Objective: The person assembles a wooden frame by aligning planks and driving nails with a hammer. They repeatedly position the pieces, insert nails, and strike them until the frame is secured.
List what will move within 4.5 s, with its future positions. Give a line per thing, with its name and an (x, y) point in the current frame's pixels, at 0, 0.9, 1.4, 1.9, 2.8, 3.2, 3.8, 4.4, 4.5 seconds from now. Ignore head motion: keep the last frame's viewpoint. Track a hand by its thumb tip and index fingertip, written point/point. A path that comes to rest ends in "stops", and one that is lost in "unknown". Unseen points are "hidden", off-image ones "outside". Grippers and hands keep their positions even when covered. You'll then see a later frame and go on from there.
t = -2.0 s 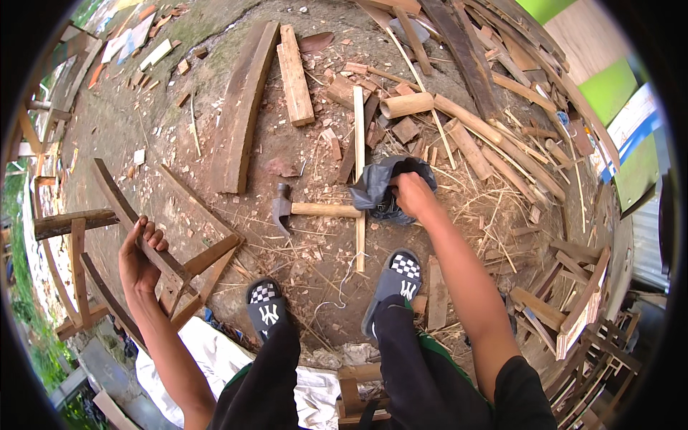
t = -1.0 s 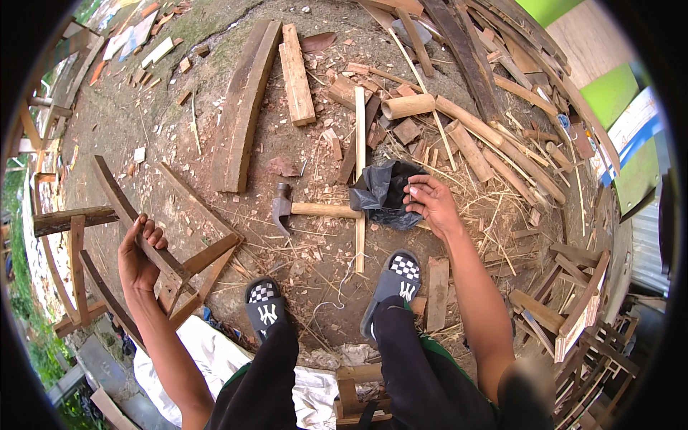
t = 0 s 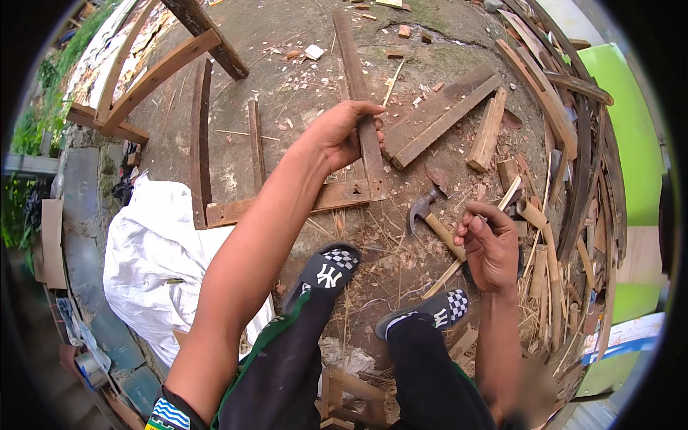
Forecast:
wooden chair frame with curved legs: (370, 159) (377, 153) (379, 152) (378, 152) (376, 148) (376, 145) (370, 120) (371, 128) (370, 129)
small metal nail: (464, 218) (389, 187) stops
left hand: (385, 108)/(380, 112) (388, 107)/(383, 114) (387, 108)/(384, 115) (387, 108)/(385, 116) (378, 94)/(379, 100) (367, 100)/(358, 73) (379, 208)/(388, 166) (382, 214)/(394, 170) (384, 212)/(393, 170)
right hand: (472, 226)/(467, 204) (396, 190)/(396, 182) stops

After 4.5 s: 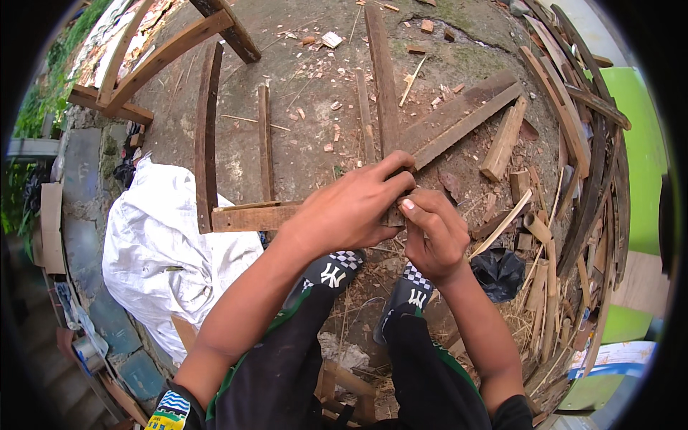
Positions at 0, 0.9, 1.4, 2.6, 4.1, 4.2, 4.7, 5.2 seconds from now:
claw hammer with wooden handle: (437, 230) (437, 230) (442, 228) (474, 230) (469, 239) (465, 241) (478, 228) (454, 236)
left hand: (395, 228)/(409, 186) (401, 228)/(399, 202) (401, 226)/(395, 200) (391, 215)/(407, 188) (387, 208)/(408, 184) (383, 210)/(408, 184) (391, 211)/(407, 186) (385, 203)/(407, 185)
right hand: (409, 210)/(409, 202) (447, 218)/(437, 193) (439, 236)/(451, 225) (473, 263)/(467, 225) (471, 261)/(461, 220) (470, 264)/(457, 222) (478, 257)/(475, 224) (469, 264)/(454, 221)

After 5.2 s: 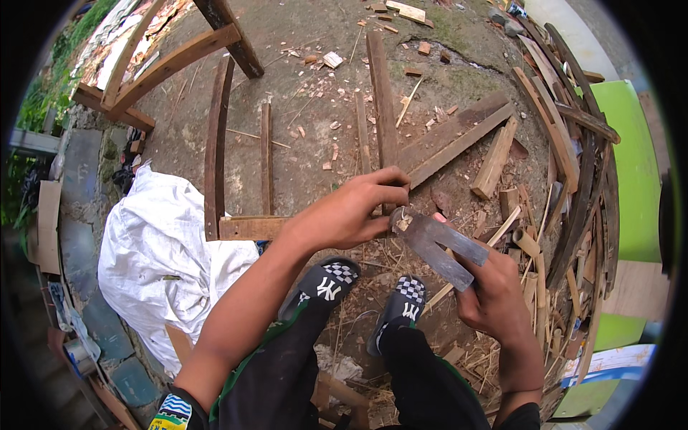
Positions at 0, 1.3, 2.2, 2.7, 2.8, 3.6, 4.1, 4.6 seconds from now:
claw hammer with wooden handle: (446, 249) (445, 251) (477, 261) (440, 250) (445, 249) (448, 254) (486, 267) (476, 245)
left hand: (382, 220)/(402, 203) (395, 242)/(405, 189) (393, 238)/(403, 181) (396, 241)/(404, 179) (396, 240)/(402, 178) (394, 240)/(402, 177) (392, 243)/(402, 174) (382, 248)/(392, 185)
right hand: (460, 275)/(446, 236) (450, 270)/(442, 222) (451, 269)/(455, 225) (444, 268)/(441, 223) (447, 267)/(443, 218) (446, 274)/(442, 225) (449, 270)/(451, 231) (467, 270)/(472, 239)

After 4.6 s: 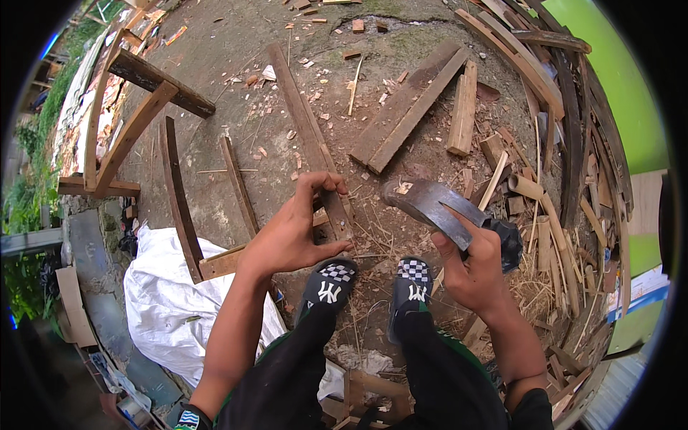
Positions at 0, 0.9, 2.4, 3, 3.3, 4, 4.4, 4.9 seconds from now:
claw hammer with wooden handle: (443, 217) (414, 267) (407, 225) stops
left hand: (348, 245)/(332, 184) (345, 241)/(328, 173) (326, 196)/(293, 137) (333, 192)/(313, 164) (340, 179)/(318, 155) (338, 181)/(313, 143) (337, 182)/(316, 144) (327, 188)/(298, 147)
right hand: (442, 246)/(436, 211) (385, 271)/(374, 216) (407, 222)/(408, 193) (354, 233)/(346, 207) (354, 228)/(346, 204) (354, 225)/(344, 202) (352, 225)/(344, 203) (405, 227)/(405, 212)

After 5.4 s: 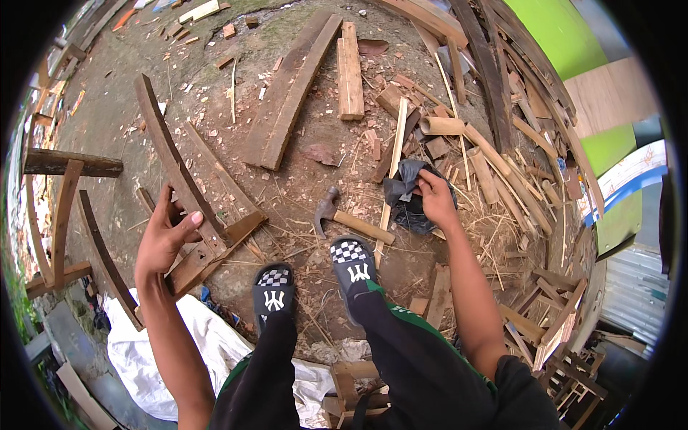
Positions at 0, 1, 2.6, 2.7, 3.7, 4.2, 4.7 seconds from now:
wooden chair frame with curved legs: (191, 200) (193, 204) (203, 200) (202, 201) (206, 189) stops
black plastic bag: (415, 197) (414, 200) (312, 251) stops
small metal nail: hidden hidden (247, 228) (236, 235) (202, 253) stops
left hand: (199, 211)/(172, 183) (199, 218)/(172, 187) (220, 212)/(210, 181) (220, 212)/(210, 181) (224, 206)/(206, 176) (226, 206)/(207, 176) (227, 209)/(212, 181)
right hand: (417, 185)/(414, 177) (404, 217)/(409, 211) (275, 225)/(251, 194) (266, 228)/(244, 197) (234, 238)/(226, 238) (239, 236)/(225, 237) (239, 238)/(227, 240)

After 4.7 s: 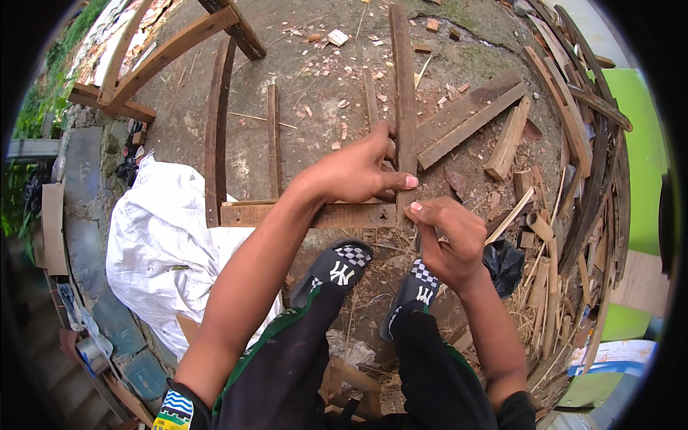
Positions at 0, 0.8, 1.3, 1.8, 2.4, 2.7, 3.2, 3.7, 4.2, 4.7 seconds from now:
wooden chair frame with curved legs: (406, 154) (406, 153) (406, 148) (405, 143) (402, 134) (401, 130) (396, 132) (392, 128) (395, 138) (396, 139)
small metal nail: (409, 212) (408, 215) (412, 204) (412, 204) (412, 204) (412, 204) (412, 204) (412, 204) (411, 197) (412, 206)
left hand: (415, 181)/(397, 143) (411, 179)/(395, 137) (417, 176)/(395, 136) (415, 164)/(395, 139) (410, 234)/(417, 169) (412, 238)/(432, 171) (407, 241)/(423, 185) (392, 222)/(418, 180) (387, 221)/(415, 192) (397, 214)/(409, 198)
right hand: (418, 215)/(417, 211) (417, 218)/(415, 213) (391, 236)/(422, 173) (395, 227)/(400, 192) (394, 223)/(400, 195) (402, 224)/(400, 193) (401, 225)/(400, 198) (399, 217)/(400, 188) stops

